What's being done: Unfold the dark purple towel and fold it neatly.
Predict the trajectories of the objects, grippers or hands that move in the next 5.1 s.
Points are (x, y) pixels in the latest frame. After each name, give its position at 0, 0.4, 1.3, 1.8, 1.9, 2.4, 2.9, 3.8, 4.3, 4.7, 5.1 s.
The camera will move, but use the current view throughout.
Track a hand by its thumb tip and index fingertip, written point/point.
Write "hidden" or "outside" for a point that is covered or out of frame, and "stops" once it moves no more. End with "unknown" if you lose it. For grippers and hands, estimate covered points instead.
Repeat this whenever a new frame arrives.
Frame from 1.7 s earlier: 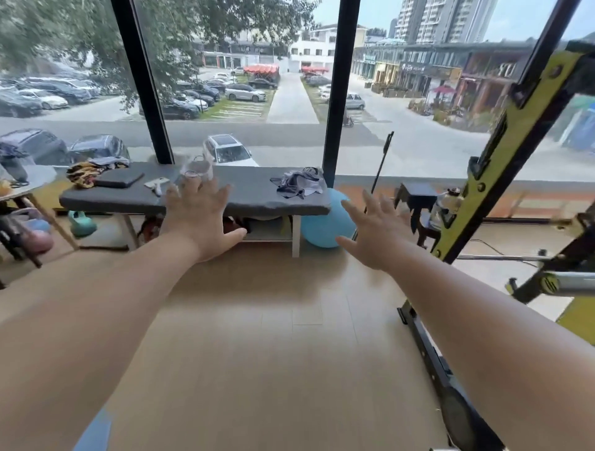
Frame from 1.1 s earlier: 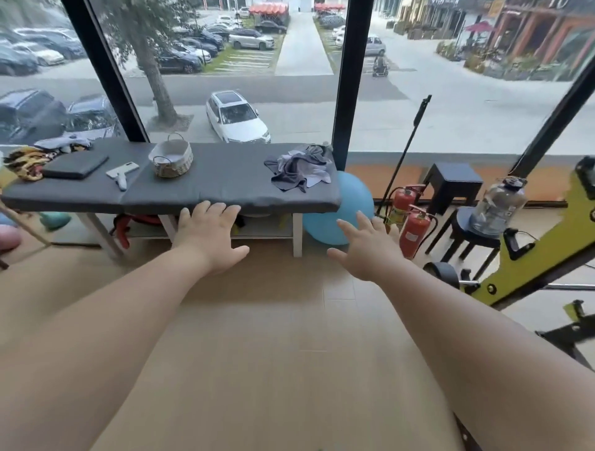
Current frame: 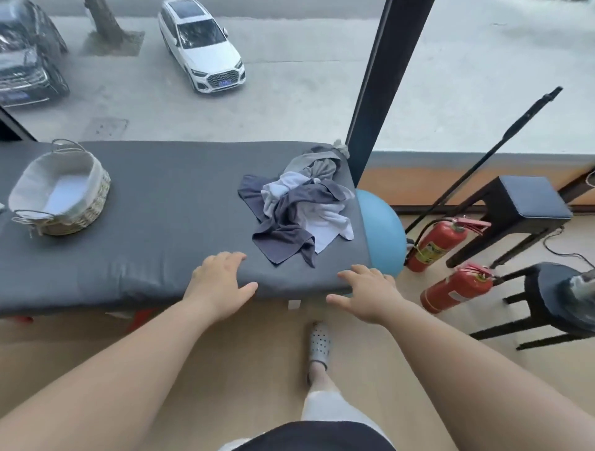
dark purple towel: (290, 219) (290, 219) (275, 182) (267, 184) (267, 186) (279, 162) (289, 176) (239, 239) (258, 288) (263, 246) (259, 252)
white towel: (314, 212) (314, 212) (286, 182) stops
left hand: (255, 279)/(243, 253) (283, 229)/(269, 214) (265, 206)/(257, 183) (263, 214)/(260, 206) (258, 212)/(258, 209) (271, 183)/(269, 183) (282, 140)/(288, 124) (143, 188)/(143, 191) (190, 237)/(190, 242) (204, 220)/(185, 208) (270, 239)/(262, 223)
right hand: (326, 293)/(339, 274) (322, 221)/(329, 211) (286, 191)/(296, 173) (286, 199)/(294, 180) (287, 206)/(295, 188) (269, 193)/(270, 179) (313, 186)/(305, 184) (347, 247)/(343, 248) (318, 256)/(325, 262) (313, 222)/(322, 203) (305, 240)/(321, 227)

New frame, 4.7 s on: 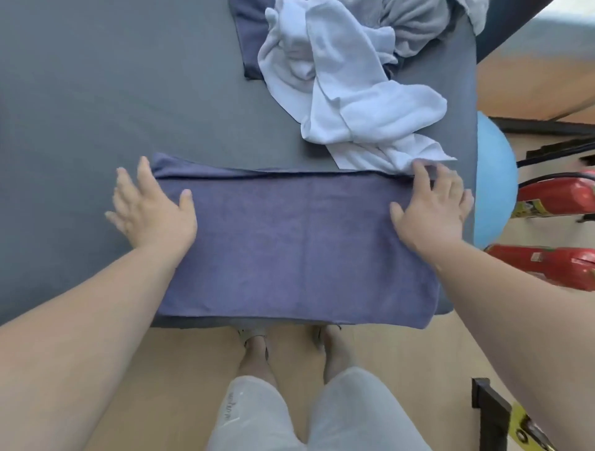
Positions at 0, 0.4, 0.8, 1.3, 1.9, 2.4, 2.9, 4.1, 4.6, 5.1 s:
dark purple towel: (297, 246) (291, 245) (308, 243) (321, 240) (322, 231) (330, 230) (337, 224) (291, 229) (266, 229) (282, 228)
white towel: (349, 93) (349, 93) (358, 106) (353, 68) (355, 89) stops
left hand: (185, 193)/(141, 164) (311, 234)/(296, 193) (354, 176)/(353, 150) (388, 138)/(385, 102) (403, 223)/(391, 177) (407, 227)/(391, 174) (416, 220)/(395, 161) (175, 267)/(144, 256) (166, 286)/(147, 300) (192, 293)/(176, 300)
right hand: (395, 206)/(420, 166) (371, 234)/(404, 207) (381, 208)/(405, 180) (385, 218)/(400, 190) (443, 170)/(453, 156) (442, 204)/(438, 187) (442, 223)/(465, 196) (165, 213)/(165, 189) (134, 182)/(149, 157) (168, 163)/(183, 146)

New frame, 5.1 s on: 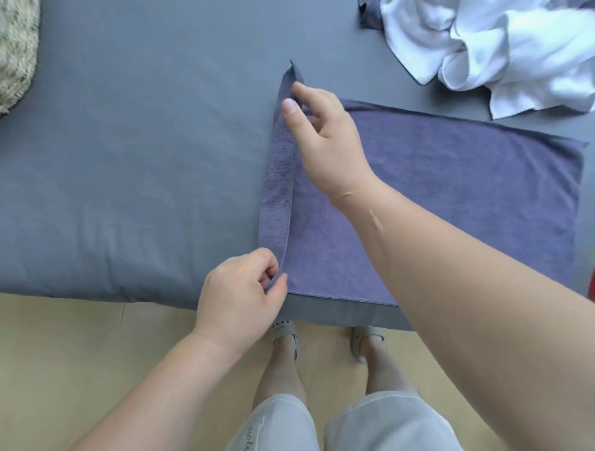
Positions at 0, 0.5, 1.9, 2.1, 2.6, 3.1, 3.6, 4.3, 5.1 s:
dark purple towel: (423, 205) (482, 208) (501, 216) (500, 216) (494, 221) (492, 221) (489, 216) (482, 222) (509, 228)
left hand: (280, 277)/(268, 282) (459, 299)/(452, 295) (538, 262)/(514, 223) (509, 269)/(489, 209) (511, 271)/(489, 211) (497, 297)/(484, 240) (488, 175)/(466, 119) (463, 130)/(457, 122) (423, 238)/(428, 236)
right hand: (285, 107)/(296, 92) (504, 129)/(491, 112) (584, 229)/(570, 224) (563, 260)/(561, 265) (561, 308)/(574, 306) (507, 217)/(528, 177) (523, 195)/(534, 150) (551, 149)/(554, 142) (586, 255)/(569, 256)

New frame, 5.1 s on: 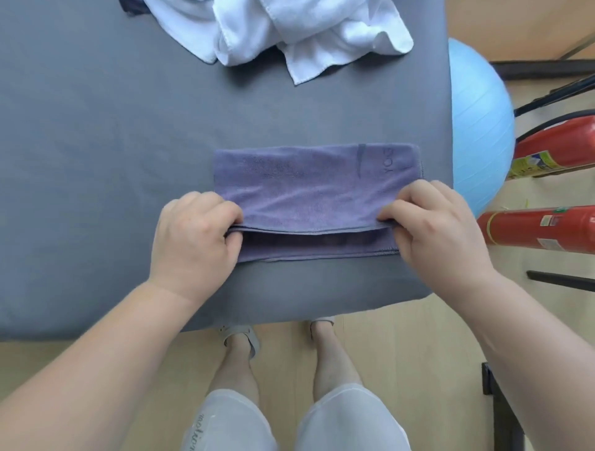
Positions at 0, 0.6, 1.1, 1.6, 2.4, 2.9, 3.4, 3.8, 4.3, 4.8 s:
dark purple towel: (316, 200) (316, 210) (307, 210) (315, 209) (306, 212) (313, 212) (314, 211) (324, 210) (369, 192) (372, 198)
left hand: (223, 229)/(229, 226) (231, 255)/(232, 261) (272, 208)/(259, 165) (302, 228)/(252, 165) (270, 215)/(238, 169) (244, 205)/(220, 192) (247, 200)/(236, 190) (263, 178)/(246, 155) (420, 179)/(414, 152) (369, 205)/(349, 161)
right hand: (407, 213)/(392, 218) (407, 244)/(391, 243) (296, 197)/(305, 155) (322, 207)/(351, 150) (301, 206)/(330, 153) (286, 217)/(321, 169) (286, 215)/(318, 168) (313, 208)/(333, 167) (426, 170)/(407, 205) (402, 192)/(405, 211)

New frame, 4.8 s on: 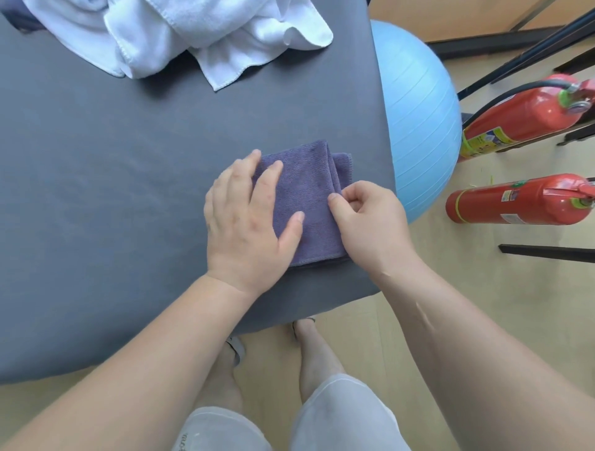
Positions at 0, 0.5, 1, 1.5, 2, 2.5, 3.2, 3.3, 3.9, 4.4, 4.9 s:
dark purple towel: (302, 203) (306, 207) (308, 205) (306, 207) (289, 233) (262, 254) (244, 182) (248, 190) (245, 213) (257, 214) (254, 213)
left hand: (297, 211)/(271, 167) (335, 231)/(301, 161) (353, 237)/(312, 160) (322, 234)/(287, 170) (270, 244)/(230, 187) (253, 257)/(233, 196) (225, 167)/(215, 138) (233, 185)/(221, 147) (241, 265)/(224, 211) (255, 213)/(231, 162) (261, 213)/(240, 168)
right hand: (333, 193)/(339, 211) (343, 206)/(358, 207) (353, 204)/(361, 214) (314, 199)/(304, 152) (302, 244)/(327, 198) (287, 250)/(286, 183) (272, 197)/(261, 128) (281, 200)/(266, 136) (295, 225)/(280, 202) (303, 262)/(283, 214) (248, 171)/(263, 125)

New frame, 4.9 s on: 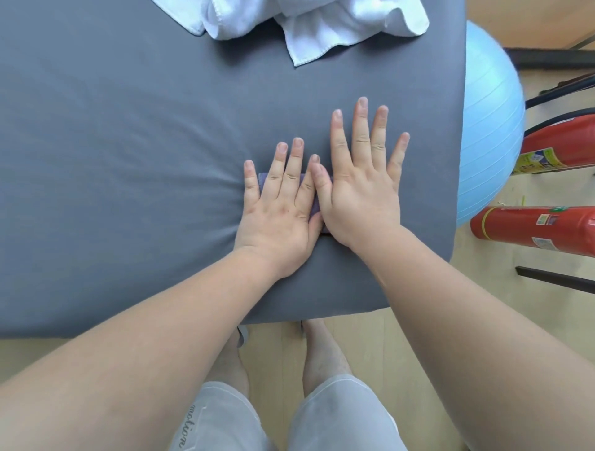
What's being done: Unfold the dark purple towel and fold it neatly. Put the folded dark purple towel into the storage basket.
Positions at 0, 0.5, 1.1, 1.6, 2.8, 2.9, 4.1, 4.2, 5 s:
dark purple towel: (316, 203) (317, 198) (312, 242) hidden hidden hidden outside outside outside
left hand: (324, 204)/(308, 153) (321, 204)/(307, 155) (289, 245)/(272, 227) unknown
right hand: (319, 158)/(343, 111) (321, 165)/(333, 122) (338, 257)/(347, 239) unknown

